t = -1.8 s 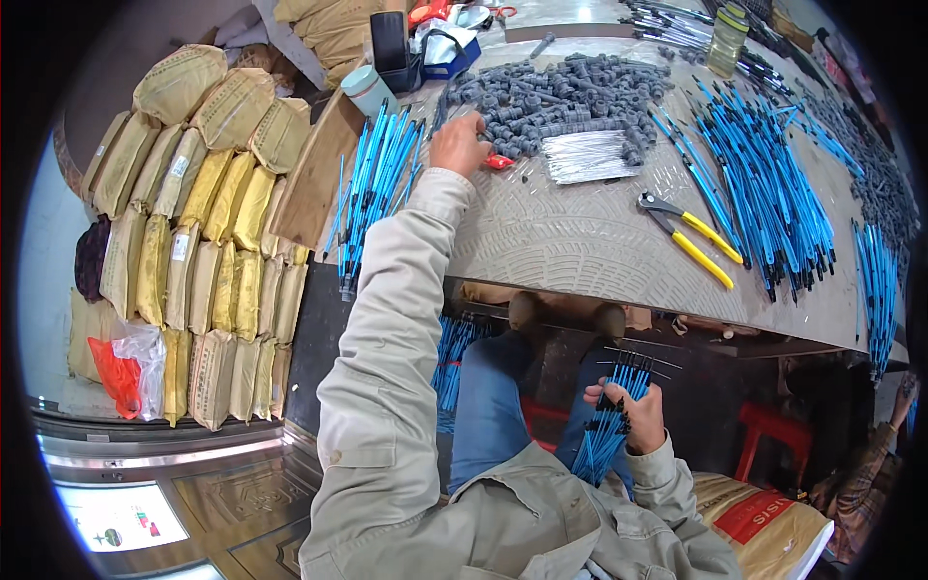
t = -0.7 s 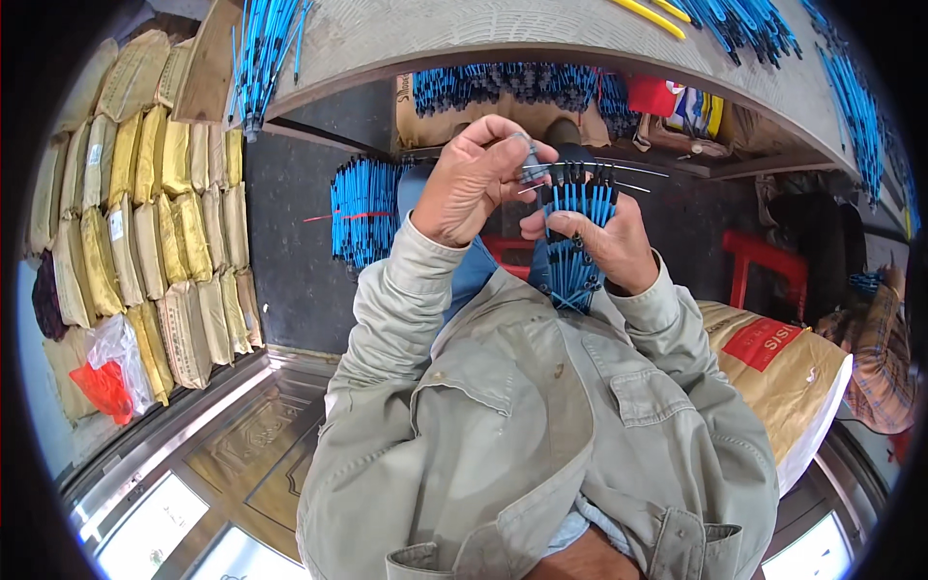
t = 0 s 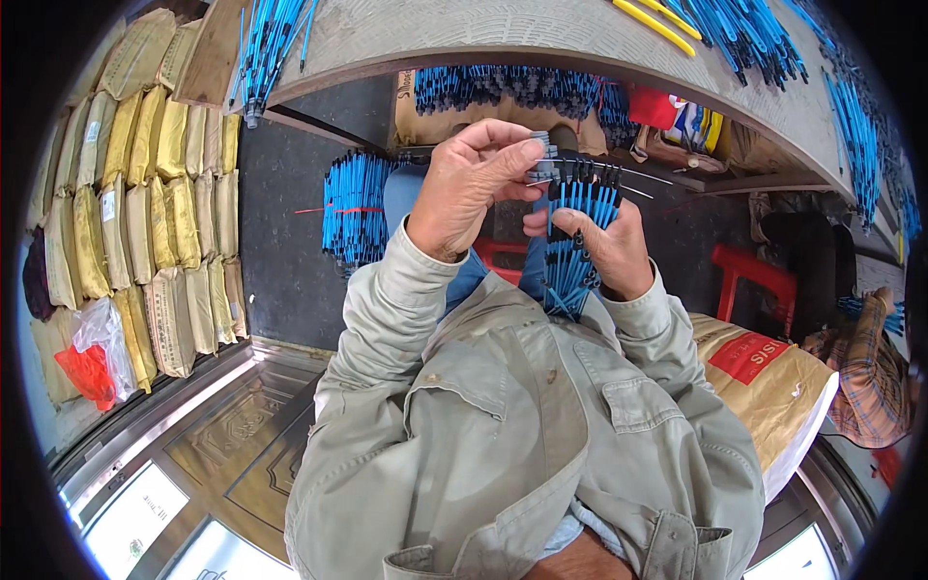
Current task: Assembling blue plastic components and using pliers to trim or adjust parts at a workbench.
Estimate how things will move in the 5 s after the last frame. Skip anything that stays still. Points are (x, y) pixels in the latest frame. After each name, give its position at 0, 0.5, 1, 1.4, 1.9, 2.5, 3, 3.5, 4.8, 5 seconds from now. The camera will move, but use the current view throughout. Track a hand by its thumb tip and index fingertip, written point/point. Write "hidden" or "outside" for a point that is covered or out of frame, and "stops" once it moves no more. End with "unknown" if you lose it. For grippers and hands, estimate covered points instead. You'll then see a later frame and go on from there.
left hand: (526, 144)/(532, 137) (542, 187)/(538, 134) (550, 196)/(541, 136) (542, 202)/(540, 139) (549, 211)/(536, 146) (540, 204)/(532, 146) (551, 207)/(538, 152) (547, 194)/(531, 149) (526, 197)/(519, 153) (527, 199)/(521, 155)
right hand: (555, 217)/(549, 211) (556, 212)/(549, 198) (559, 213)/(552, 196) (556, 220)/(552, 205) (559, 224)/(554, 209) (557, 221)/(553, 205) (554, 224)/(553, 209) (549, 227)/(547, 205) (561, 218)/(587, 153) (543, 227)/(561, 168)

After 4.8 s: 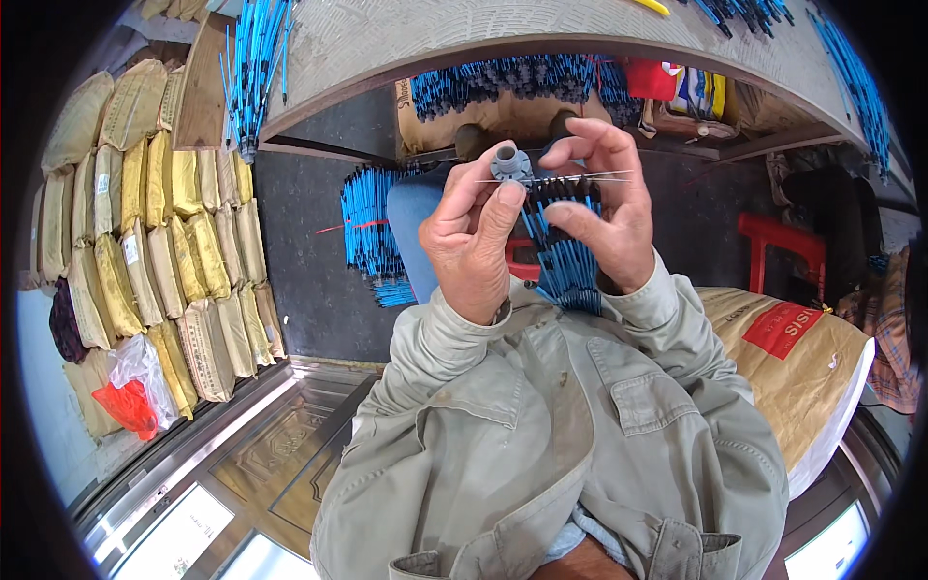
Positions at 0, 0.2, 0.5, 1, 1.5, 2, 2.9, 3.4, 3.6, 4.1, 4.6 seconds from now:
bundle of blue umbrella ribs with wires: (563, 239) (564, 240) (563, 242) (557, 245) (556, 245) (550, 240) (541, 253) (544, 258) (554, 271) (553, 207) (548, 209)
grey plastic slotted hub: (510, 164) (512, 166) (511, 170) (502, 183) (502, 194) (500, 195) (493, 224) (497, 231) (515, 267) (527, 181) (506, 178)
left hand: (511, 193)/(500, 149) (513, 194)/(502, 150) (514, 195)/(508, 154) (497, 205)/(507, 163) (494, 218)/(516, 174) (488, 220)/(506, 182) (481, 238)/(506, 203) (484, 259)/(507, 212) (491, 283)/(527, 231) (539, 218)/(533, 163) (519, 202)/(507, 162)
right hand: (549, 208)/(566, 136) (535, 220)/(545, 157) (529, 226)/(540, 173) (536, 225)/(542, 196) (532, 235)/(534, 203) (536, 229)/(525, 194) (524, 239)/(518, 220) (528, 257)/(537, 244) (545, 290)/(549, 269) (525, 231)/(557, 218) (527, 226)/(549, 199)

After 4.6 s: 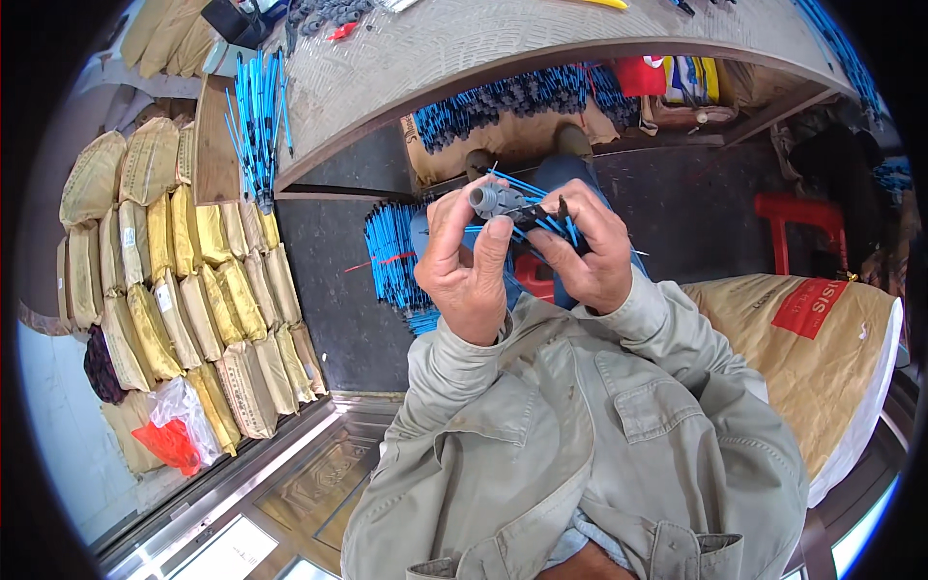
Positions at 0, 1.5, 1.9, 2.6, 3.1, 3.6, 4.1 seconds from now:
bundle of blue umbrella ribs with wires: (539, 225) (528, 227) (519, 232) (529, 240) (539, 248) (539, 259) (541, 249)
grey plastic slotted hub: (494, 202) (493, 223) (472, 214) (494, 226) (502, 239) (497, 258) (493, 253)
left hand: (509, 222)/(493, 186) (519, 237)/(503, 196) (494, 226)/(481, 195) (520, 239)/(505, 205) (538, 250)/(512, 213) (536, 260)/(511, 224) (524, 250)/(509, 222)
right hand: (525, 244)/(540, 215) (523, 242)/(521, 210) (536, 240)/(521, 207) (561, 243)/(532, 206) (562, 255)/(544, 214) (560, 270)/(539, 238) (556, 249)/(545, 232)

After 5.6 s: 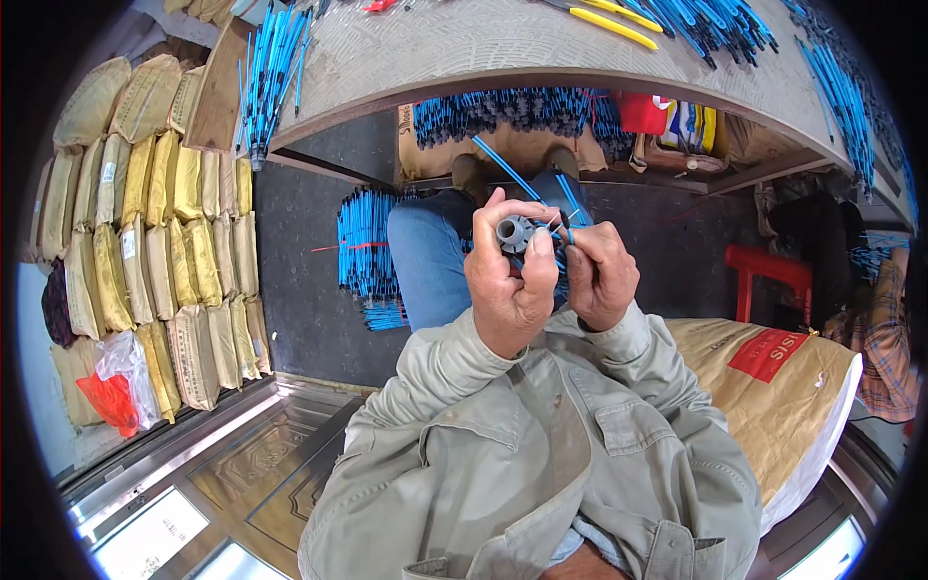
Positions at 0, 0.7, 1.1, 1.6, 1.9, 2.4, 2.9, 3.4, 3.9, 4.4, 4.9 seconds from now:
bundle of blue umbrella ribs with wires: (548, 239) (539, 258) (542, 261) (552, 267) (538, 264) (405, 288) (403, 278) (411, 276) (398, 270) stops
grey plastic slotted hub: (515, 233) (492, 233) (495, 231) (509, 251) (495, 242) (387, 290) (399, 272) (408, 277) (392, 267) stops
yellow-handled end-cutting pliers: (602, 17) (602, 17) (602, 17) (602, 17) (602, 17) (583, 5) (525, 90) (340, 182) (369, 206) (427, 198) (419, 213)
left hand: (544, 239)/(532, 210) (514, 241)/(523, 210) (514, 237)/(521, 208) (550, 243)/(534, 226) (539, 239)/(514, 220) (417, 278)/(390, 270) (434, 269)/(410, 257) (439, 269)/(412, 252) (428, 260)/(401, 246) (422, 264)/(395, 243) (419, 264)/(390, 240)
right hand: (564, 249)/(560, 238) (551, 248)/(545, 237) (547, 248)/(541, 242) (561, 263)/(575, 271) (551, 260)/(557, 266) (597, 22)/(621, 16) (550, 122)/(545, 123) (422, 256)/(413, 234) (449, 270)/(436, 246) (474, 168)/(438, 172) (468, 183)/(443, 186)

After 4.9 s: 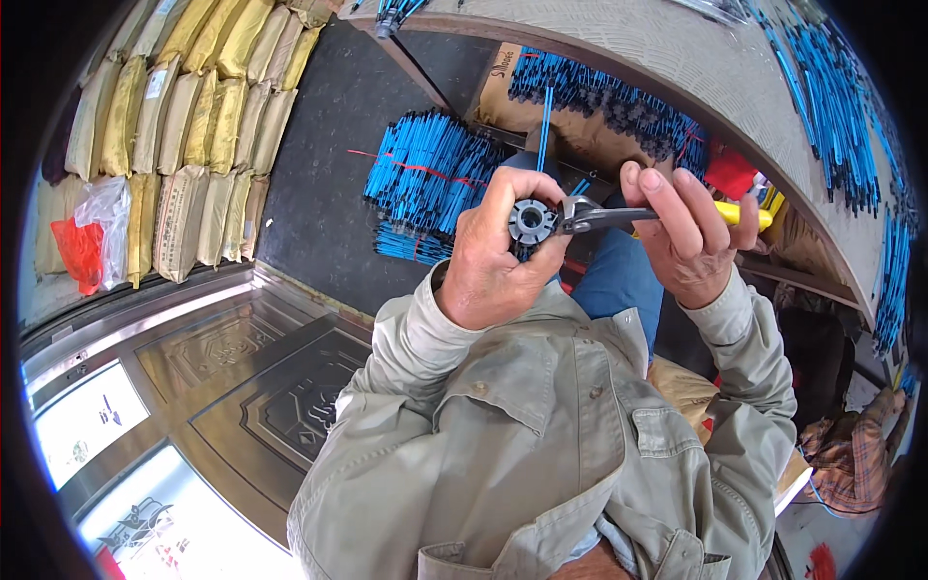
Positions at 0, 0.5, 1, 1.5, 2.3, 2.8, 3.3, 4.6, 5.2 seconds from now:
bundle of blue umbrella ribs with wires: (534, 229) (542, 262) (536, 254) (531, 239) (534, 238) (534, 245) (540, 252) (530, 271) (526, 273)
grey plastic slotted hub: (531, 220) (544, 260) (531, 261) (522, 241) (528, 239) (531, 249) (544, 254) (512, 267) (500, 273)
yellow-handled end-cutting pliers: (655, 215) (653, 281) (646, 273) (638, 272) (630, 246) (623, 259) (629, 292) (628, 214) (668, 208)
left hand: (558, 237)/(553, 201) (571, 281)/(587, 226) (577, 333)/(594, 257) (569, 319)/(586, 241) (580, 298)/(583, 227) (581, 308)/(593, 230) (578, 324)/(599, 233) (584, 297)/(572, 202) (559, 283)/(557, 249)
right hand: (637, 185)/(639, 183) (664, 328)/(662, 294) (653, 331)/(656, 266) (654, 330)/(640, 257) (667, 260)/(655, 225) (658, 267)/(656, 244) (659, 327)/(662, 311) (546, 259)/(548, 240) (573, 268)/(577, 243)

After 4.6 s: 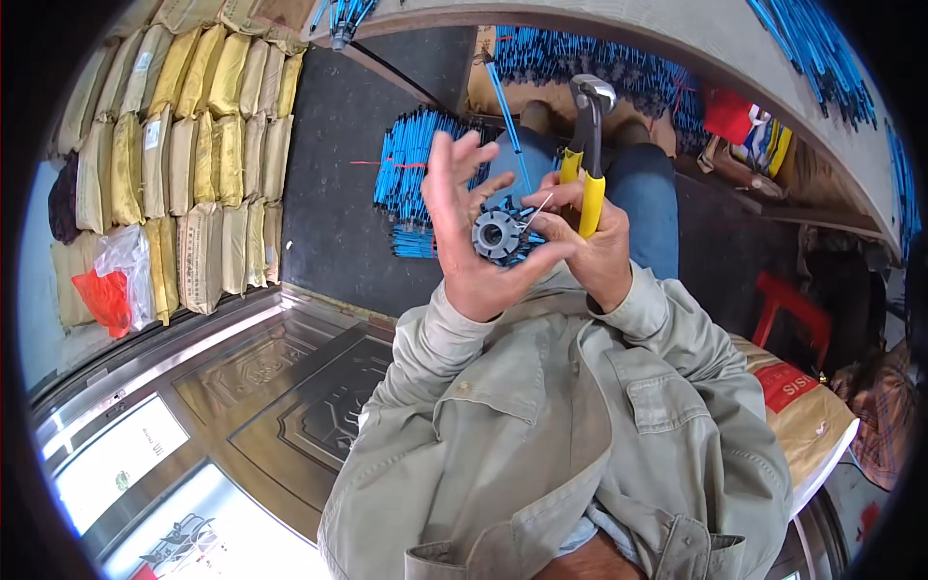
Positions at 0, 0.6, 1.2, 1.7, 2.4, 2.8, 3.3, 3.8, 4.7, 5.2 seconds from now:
bundle of blue umbrella ribs with wires: (513, 235) (508, 237) (482, 227) (477, 229) (463, 216) (472, 225) (487, 240) (472, 235) (488, 226) (483, 218)
grey plastic slotted hub: (494, 233) (481, 241) (455, 223) (455, 227) (433, 213) (452, 225) (468, 244) (444, 237) (469, 228) (471, 214)
yellow-handled end-cutting pliers: (586, 151) (593, 118) (549, 140) (574, 199) (546, 217) (577, 179) (589, 236) (566, 241) (587, 239) (574, 219)
left hand: (569, 251)/(536, 156) (546, 242)/(532, 206) (523, 230)/(501, 203) (517, 232)/(496, 203) (508, 226)/(481, 198) (518, 230)/(496, 215) (528, 266)/(510, 216) (520, 300)/(515, 210) (533, 291)/(534, 215) (542, 261)/(520, 194)
right hand: (534, 223)/(531, 203) (551, 221)/(547, 194) (576, 188)/(561, 157) (619, 181)/(589, 137) (570, 209)/(568, 188) (580, 122)/(574, 116) (632, 252)/(618, 222) (615, 249)/(608, 204) (653, 294)/(619, 236) (633, 226)/(624, 195)

